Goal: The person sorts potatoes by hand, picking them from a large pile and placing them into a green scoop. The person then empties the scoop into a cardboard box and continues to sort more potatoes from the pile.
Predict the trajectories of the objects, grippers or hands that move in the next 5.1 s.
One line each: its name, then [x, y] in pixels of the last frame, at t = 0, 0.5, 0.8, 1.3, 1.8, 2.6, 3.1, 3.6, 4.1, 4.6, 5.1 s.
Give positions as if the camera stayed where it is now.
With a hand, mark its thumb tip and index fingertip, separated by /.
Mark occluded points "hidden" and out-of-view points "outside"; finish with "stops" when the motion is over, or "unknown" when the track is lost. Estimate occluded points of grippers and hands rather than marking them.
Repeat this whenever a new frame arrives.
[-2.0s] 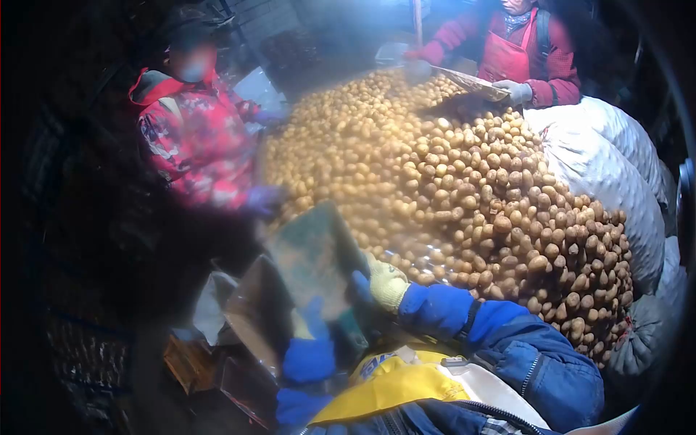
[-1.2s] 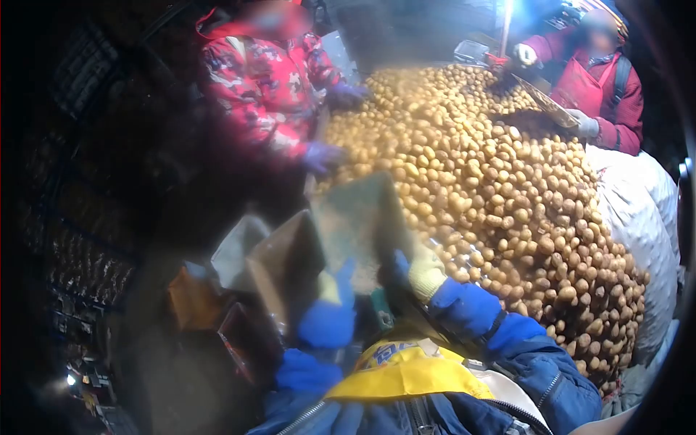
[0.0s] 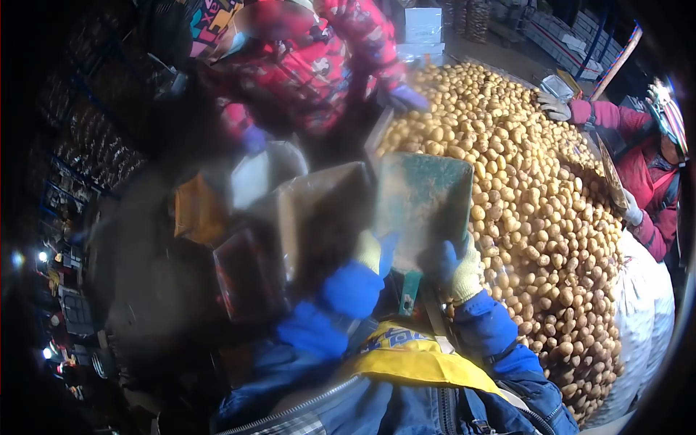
green scoop: [422, 212] [423, 215] [423, 212] [419, 212] [406, 204] [404, 203] [405, 203] [408, 204] [408, 203] [408, 203] hidden
left hand: [395, 234]/[383, 230] [398, 233]/[386, 232] [396, 232]/[385, 228] [393, 237]/[394, 240] [368, 224]/[386, 234] [373, 226]/[392, 234] [379, 232]/[386, 233] [378, 229]/[387, 233] stops
right hand: [445, 245]/[455, 228] [445, 244]/[458, 229] [443, 243]/[457, 229] [444, 244]/[455, 232] [468, 313]/[488, 285] [456, 255]/[471, 232] [507, 260]/[517, 240] [476, 337]/[487, 309] [465, 295]/[478, 266] [481, 316]/[501, 290] [446, 318]/[447, 287]

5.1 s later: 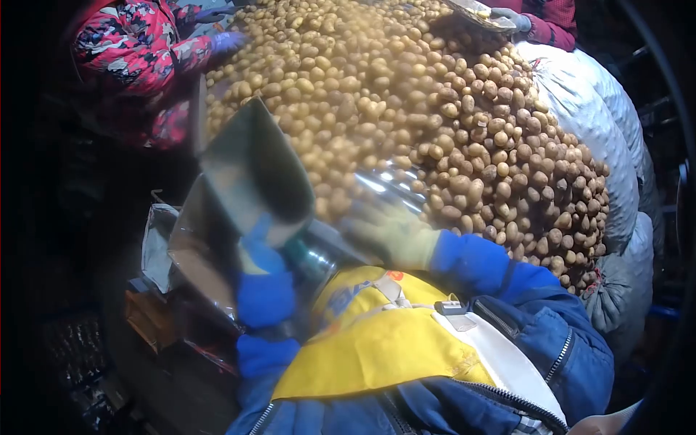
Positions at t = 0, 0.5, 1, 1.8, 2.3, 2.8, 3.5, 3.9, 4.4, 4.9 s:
small potato: hidden hidden hidden hidden hidden hidden hidden hidden [328, 153] [272, 210]
right hand: [376, 247]/[349, 221] [450, 217]/[442, 182] [426, 257]/[414, 240] [431, 205]/[417, 185] [420, 189]/[419, 186] [416, 197]/[419, 194] [429, 197]/[426, 192] [431, 196]/[426, 191] [349, 172]/[334, 155] [376, 185]/[355, 156]

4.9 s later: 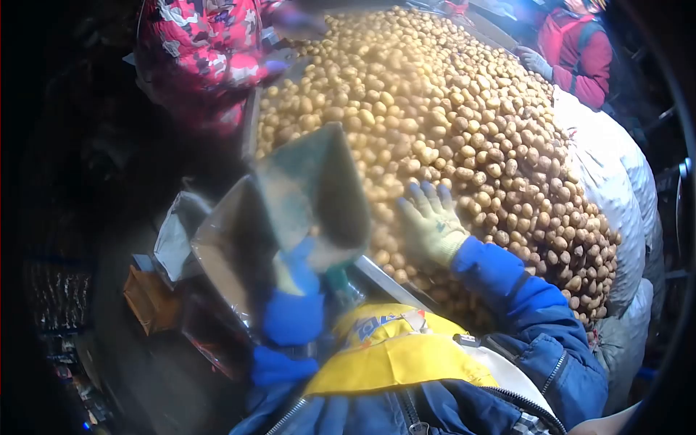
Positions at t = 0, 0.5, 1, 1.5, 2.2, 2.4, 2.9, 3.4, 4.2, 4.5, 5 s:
right hand: [417, 228]/[405, 197] [378, 160]/[373, 131] [375, 99]/[372, 92] [407, 209]/[409, 174] [414, 236]/[406, 218] [398, 185]/[392, 168] [404, 176]/[397, 172] [404, 161]/[389, 155] [393, 154]/[390, 147] [398, 166]/[391, 158] [399, 159]/[395, 156]

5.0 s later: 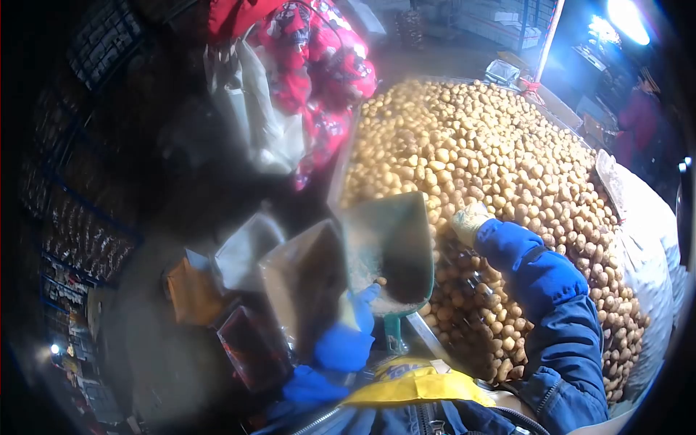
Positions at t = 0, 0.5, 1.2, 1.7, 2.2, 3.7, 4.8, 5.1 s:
green scoop: [388, 252] [390, 252] [394, 250] [389, 251] [394, 257] [377, 245] stops
left hand: [374, 287]/[378, 281] [377, 287]/[380, 281] [378, 283]/[379, 283] [377, 286]/[378, 280] [375, 284]/[373, 291] [362, 275]/[372, 267] [365, 285]/[369, 271] [366, 286]/[371, 271]
right hand: [465, 233]/[462, 230] [464, 241]/[464, 236] [466, 237]/[467, 234] [467, 237]/[465, 231] [466, 234]/[464, 224] [462, 295]/[454, 277] [473, 255]/[477, 248] [464, 253]/[478, 244]

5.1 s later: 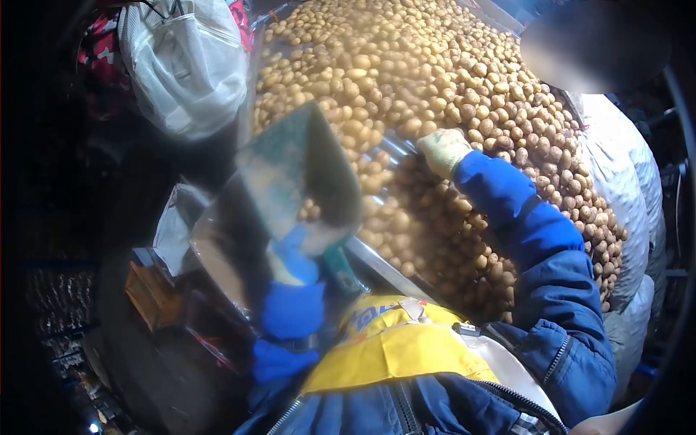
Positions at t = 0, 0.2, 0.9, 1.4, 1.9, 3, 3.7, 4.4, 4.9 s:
right hand: [408, 168]/[422, 154] [390, 147]/[394, 147] [420, 219]/[406, 210] [420, 148]/[409, 132] [401, 195]/[408, 156] [428, 174]/[422, 162] [419, 164]/[424, 154] [415, 157]/[418, 159] [414, 145]/[415, 134]

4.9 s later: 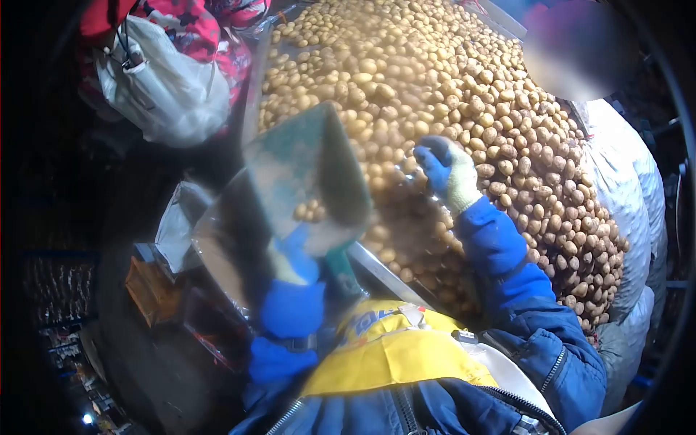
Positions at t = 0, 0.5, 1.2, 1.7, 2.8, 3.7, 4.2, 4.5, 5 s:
right hand: [418, 151]/[420, 140] [438, 247]/[429, 217] [390, 199]/[389, 170] [469, 298]/[463, 261] [421, 234]/[427, 193] [440, 294]/[429, 284] [408, 245]/[397, 226] [398, 171]/[393, 157] [429, 291]/[419, 275]

